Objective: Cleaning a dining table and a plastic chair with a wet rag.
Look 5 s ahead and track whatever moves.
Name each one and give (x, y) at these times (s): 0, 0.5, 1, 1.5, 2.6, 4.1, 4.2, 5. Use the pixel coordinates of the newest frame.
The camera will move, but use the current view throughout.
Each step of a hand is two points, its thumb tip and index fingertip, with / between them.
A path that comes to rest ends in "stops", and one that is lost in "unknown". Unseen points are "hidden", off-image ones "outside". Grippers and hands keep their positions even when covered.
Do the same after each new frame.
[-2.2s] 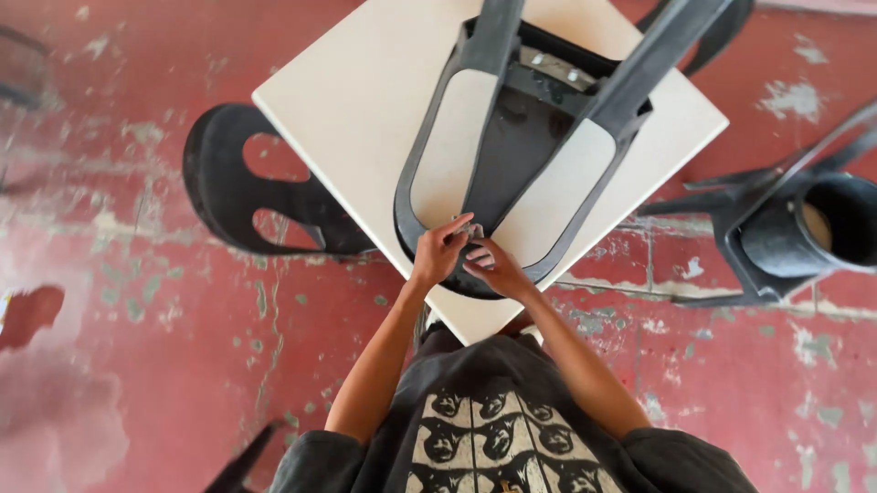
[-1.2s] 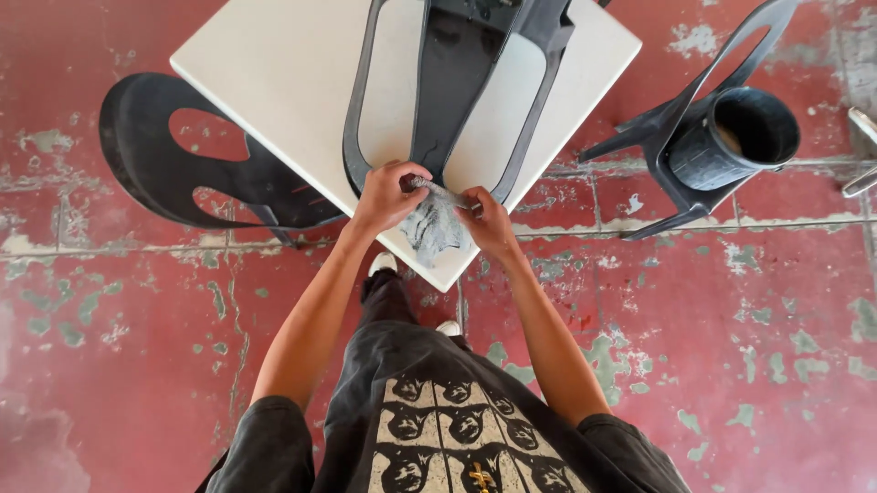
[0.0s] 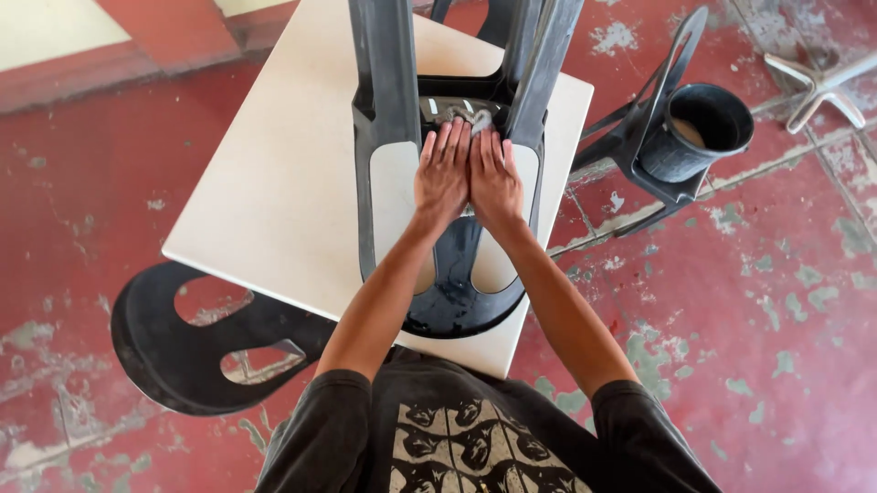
grey wet rag: (469, 130) (454, 157) (457, 146) (449, 198) (498, 145) (457, 204) (451, 168) (458, 197)
left hand: (466, 170)/(465, 129) (446, 173)/(440, 134) (428, 183)/(428, 150) (443, 218)/(442, 185) (496, 161)/(495, 127) (427, 218)/(421, 195) (426, 196)/(420, 168) (459, 230)/(460, 195)
right hand: (475, 178)/(478, 141) (463, 187)/(459, 150) (458, 184)/(455, 146) (457, 227)/(457, 199) (498, 166)/(506, 149) (446, 230)/(447, 204) (442, 206)/(445, 175) (465, 242)/(461, 210)

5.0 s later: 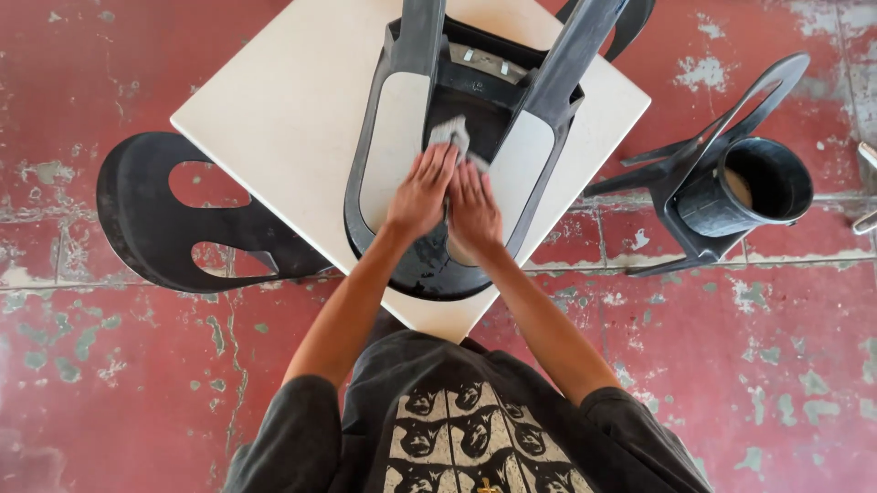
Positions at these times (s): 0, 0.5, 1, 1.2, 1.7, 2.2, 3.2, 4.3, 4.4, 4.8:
grey wet rag: (454, 148) (430, 221) (465, 108) (427, 203) (490, 102) (447, 165) (433, 211) (427, 217) (426, 219) (409, 259)
left hand: (443, 183)/(454, 144) (418, 244)/(427, 229) (447, 155)/(464, 106) (413, 217)/(430, 193) (467, 145)/(491, 107) (442, 205)/(450, 160) (421, 245)/(439, 208) (416, 236)/(429, 206) (417, 242)/(429, 211) (395, 274)/(411, 248)
right hand: (448, 199)/(454, 165) (422, 260)/(425, 235) (444, 171)/(462, 139) (406, 235)/(426, 212) (452, 167)/(485, 129) (443, 223)/(447, 193) (421, 254)/(428, 228) (446, 254)/(431, 232) (446, 263)/(432, 239) (431, 281)/(417, 264)

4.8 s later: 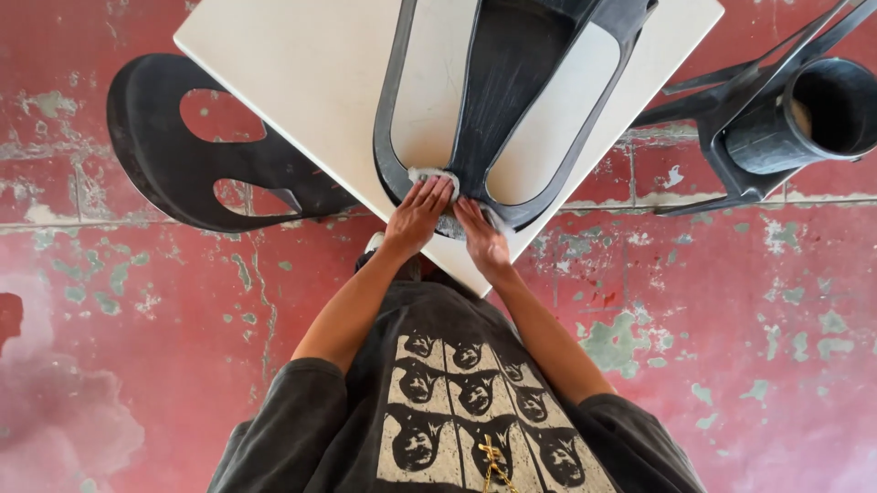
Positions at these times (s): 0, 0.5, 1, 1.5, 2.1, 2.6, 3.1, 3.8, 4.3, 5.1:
grey wet rag: (449, 203) (436, 205) (424, 182) (439, 215) (465, 224) (440, 232) (430, 224) (469, 220) (407, 191) (488, 135)
left hand: (434, 219)/(451, 191) (411, 219)/(410, 188) (405, 199)/(408, 167) (421, 229)/(426, 206) (450, 238)/(472, 217) (424, 234)/(432, 221) (416, 221)/(419, 211) (450, 227)/(458, 203) (393, 195)/(398, 173) (477, 142)/(490, 119)
right hand: (472, 226)/(459, 208) (453, 219)/(466, 205) (435, 212)/(424, 174) (454, 239)/(451, 218) (474, 250)/(478, 231) (447, 245)/(448, 231) (422, 242)/(438, 223) (471, 238)/(474, 219) (409, 207)/(419, 190) (501, 158)/(506, 154)

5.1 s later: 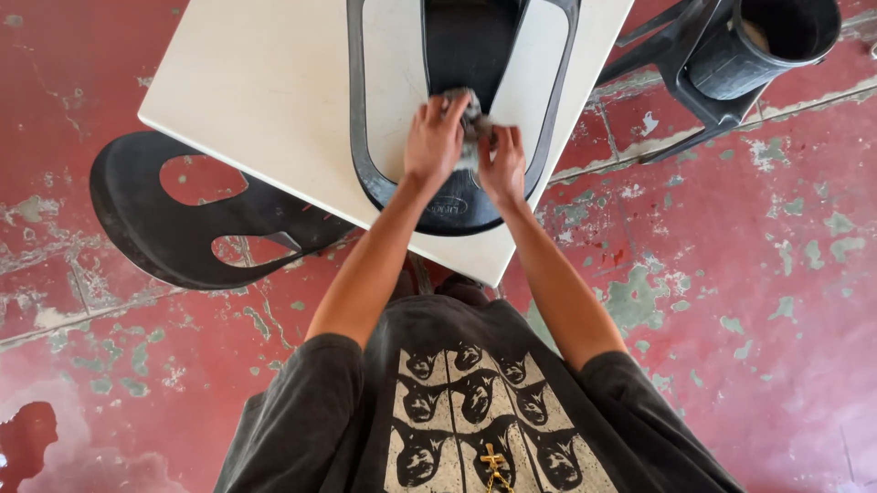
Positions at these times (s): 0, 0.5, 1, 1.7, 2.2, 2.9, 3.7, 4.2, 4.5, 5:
grey wet rag: (469, 123) (454, 193) (456, 141) (473, 91) (424, 205) (455, 224) (477, 240) (507, 236) (537, 207) (526, 217)
left hand: (459, 133)/(467, 106) (438, 198)/(440, 167) (442, 156)/(444, 120) (459, 111)/(473, 69) (409, 219)/(407, 198) (445, 232)/(443, 219) (467, 237)/(465, 219) (498, 236)/(489, 223) (530, 207)/(524, 192) (523, 213)/(511, 199)
right hand: (486, 143)/(490, 137) (465, 197)/(469, 186) (461, 167)/(469, 148) (472, 130)/(479, 118) (429, 226)/(431, 213) (461, 247)/(465, 231) (486, 251)/(485, 237) (525, 258)/(517, 229) (559, 215)/(544, 201) (542, 217)/(534, 199)

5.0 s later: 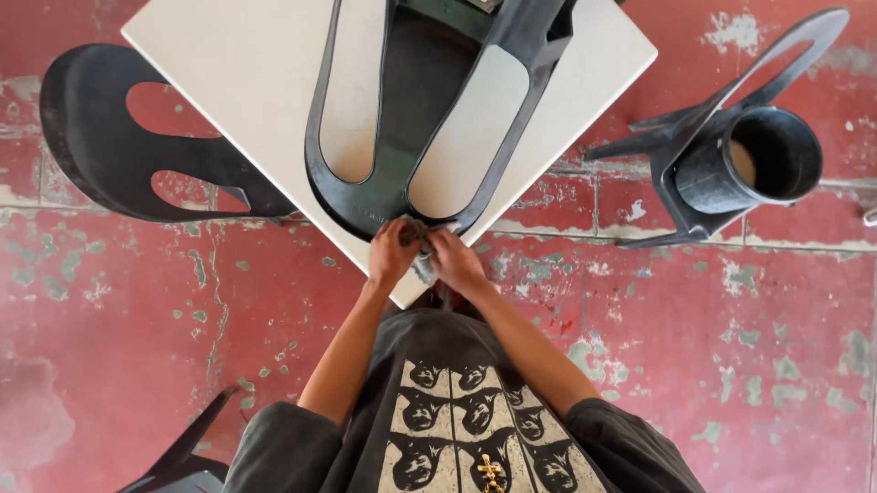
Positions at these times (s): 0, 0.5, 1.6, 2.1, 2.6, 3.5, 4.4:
grey wet rag: (421, 244) (509, 188) (509, 194) (525, 165) (575, 73) (589, 71) (578, 73)
left hand: (420, 239)/(412, 222) (508, 201)/(496, 190) (505, 200)/(493, 189) (519, 177)/(506, 158) (572, 103)/(561, 83) (589, 101)/(578, 79) (576, 115)/(569, 89)
right hand: (436, 249)/(434, 229) (524, 196)/(513, 184) (522, 193)/(520, 174) (530, 180)/(539, 139) (581, 82)/(586, 57) (600, 76)/(604, 52) (585, 84)/(583, 66)

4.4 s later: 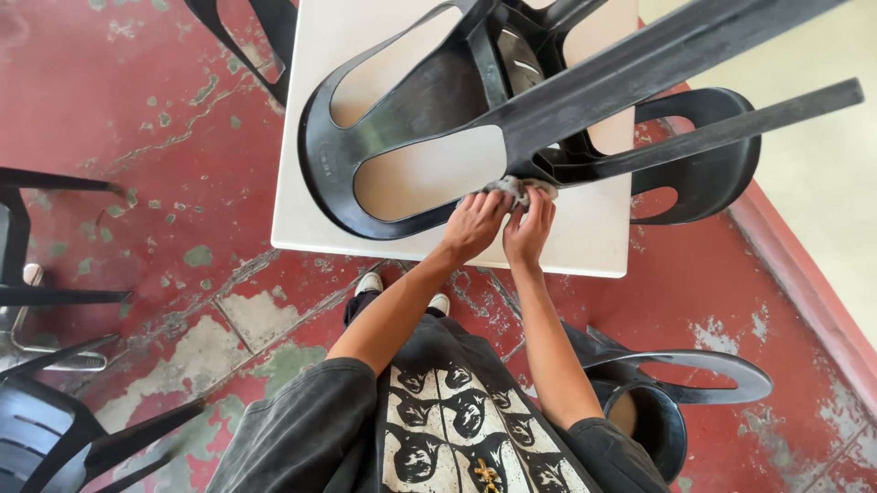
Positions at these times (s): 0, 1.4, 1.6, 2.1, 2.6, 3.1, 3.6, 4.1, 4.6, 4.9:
grey wet rag: (519, 190) (332, 209) (346, 218) (509, 201) (467, 213) (353, 221) (479, 209) (481, 215) (327, 220) (338, 213)
left hand: (495, 218)/(505, 195) (322, 234)/(328, 218) (346, 238)/(349, 230) (493, 228)/(504, 221) (445, 235)/(455, 217) (348, 244)/(354, 222) (463, 234)/(473, 224) (453, 236)/(468, 222) (326, 230)/(329, 219) (334, 235)/(340, 217)
right hand: (517, 202)/(525, 187) (353, 242)/(328, 214) (373, 248)/(352, 223) (515, 228)/(519, 204) (453, 231)/(464, 211) (364, 250)/(354, 218) (487, 226)/(489, 209) (482, 226)/(486, 215) (340, 227)/(341, 221) (347, 233)/(347, 226)

